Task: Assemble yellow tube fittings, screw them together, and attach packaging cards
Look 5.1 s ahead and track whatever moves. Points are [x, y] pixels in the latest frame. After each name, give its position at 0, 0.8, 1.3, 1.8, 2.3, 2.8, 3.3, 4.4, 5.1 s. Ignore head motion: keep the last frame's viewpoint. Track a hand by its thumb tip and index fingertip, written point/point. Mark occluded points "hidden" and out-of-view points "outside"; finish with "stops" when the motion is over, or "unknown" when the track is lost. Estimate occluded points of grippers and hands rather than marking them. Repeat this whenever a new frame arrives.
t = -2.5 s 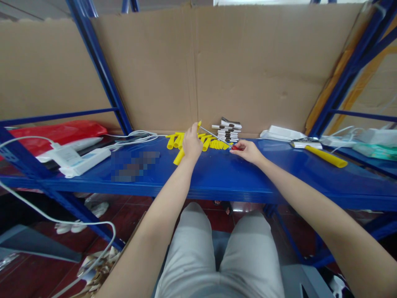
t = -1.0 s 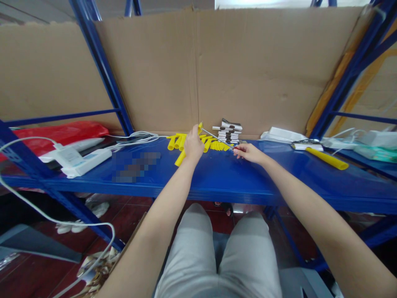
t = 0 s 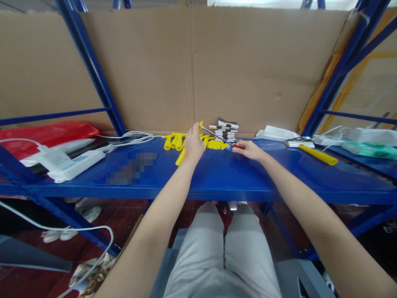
red-handled screwdriver: [224, 140] [242, 151] [246, 151] [254, 152] stops
yellow T-shaped tube fitting: [189, 147] [193, 148] [196, 150] [206, 152] [219, 149] [229, 166] [222, 161] [220, 159] [210, 147]
black-and-white packaging card: [228, 123] [228, 123] [228, 123] [228, 123] [228, 123] [228, 123] [228, 123] hidden [236, 115]
left hand: [197, 136]/[201, 122] [203, 141]/[209, 131] [208, 142]/[214, 133] [216, 148]/[224, 142] [219, 151]/[221, 143] [226, 154]/[226, 156] [225, 152]/[225, 156] [220, 150]/[221, 151] [211, 139]/[209, 141]
right hand: [231, 149]/[236, 152] [251, 152]/[251, 153] unknown

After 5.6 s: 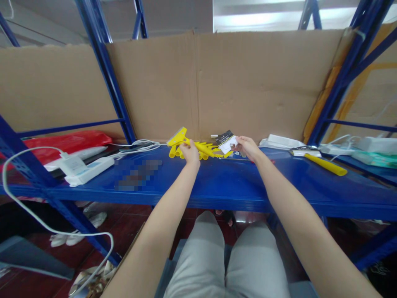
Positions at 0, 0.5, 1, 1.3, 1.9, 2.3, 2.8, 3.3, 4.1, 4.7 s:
yellow T-shaped tube fitting: [189, 144] [193, 144] [202, 147] [210, 148] [221, 151] [224, 152] [227, 156] [229, 157] [228, 158] [232, 162]
black-and-white packaging card: [227, 142] [218, 149] [220, 146] [217, 148] [216, 145] [215, 146] [215, 147] [216, 146] [216, 145] [221, 142]
left hand: [189, 140]/[187, 141] [196, 140]/[192, 143] [200, 142]/[199, 143] [205, 142]/[204, 144] [207, 143]/[207, 145] [208, 143]/[209, 146] [213, 147]/[214, 147] [215, 150]/[216, 149] [210, 144]/[210, 145] [212, 143]/[213, 145]
right hand: [233, 136]/[234, 141] [224, 143]/[226, 146] [223, 141]/[225, 146] [221, 143]/[223, 147] [220, 141]/[224, 147] [220, 141]/[226, 148] [222, 142]/[225, 148] [226, 139]/[227, 147] [227, 137]/[228, 145] [232, 134]/[233, 143]

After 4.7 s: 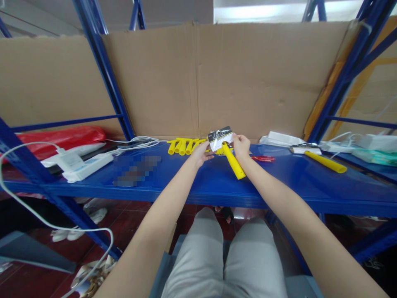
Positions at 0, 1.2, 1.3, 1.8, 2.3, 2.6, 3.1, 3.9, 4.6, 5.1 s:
yellow T-shaped tube fitting: [231, 159] [230, 160] [230, 159] [229, 162] [230, 163] [228, 162] [221, 156] [213, 152] [225, 151] [306, 140]
black-and-white packaging card: [220, 138] [222, 136] [221, 137] [220, 136] [222, 139] [223, 138] [219, 133] [211, 130] [219, 128] [293, 122]
left hand: [211, 140]/[213, 141] [232, 157]/[230, 153] [232, 157]/[229, 152] [232, 158]/[227, 150] [230, 156]/[224, 150] [231, 156]/[225, 142] [224, 152]/[215, 132] [217, 144]/[204, 130] [228, 149]/[221, 133] [224, 154]/[227, 145]
right hand: [231, 131]/[232, 140] [235, 132]/[235, 139] [234, 132]/[234, 139] [231, 133]/[232, 138] [233, 137]/[234, 133] [234, 138]/[235, 133] [229, 131]/[231, 130] [213, 140]/[212, 139] [219, 140]/[221, 129] [293, 132]/[295, 125]

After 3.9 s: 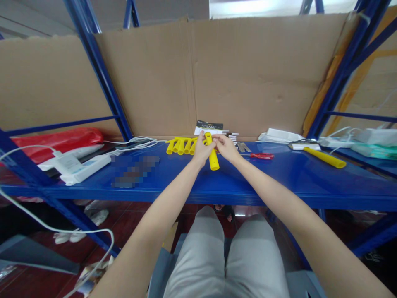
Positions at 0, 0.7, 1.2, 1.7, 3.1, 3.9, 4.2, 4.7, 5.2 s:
yellow T-shaped tube fitting: [212, 151] [223, 149] [306, 136] hidden hidden [313, 154] stops
black-and-white packaging card: [209, 128] [217, 127] [291, 118] hidden hidden [295, 142] stops
left hand: [215, 142]/[203, 128] [227, 147]/[220, 131] [223, 153]/[226, 144] [221, 154]/[226, 146] [220, 154]/[224, 147] stops
right hand: [212, 138]/[210, 138] [217, 138]/[219, 127] [292, 129]/[293, 121] unknown

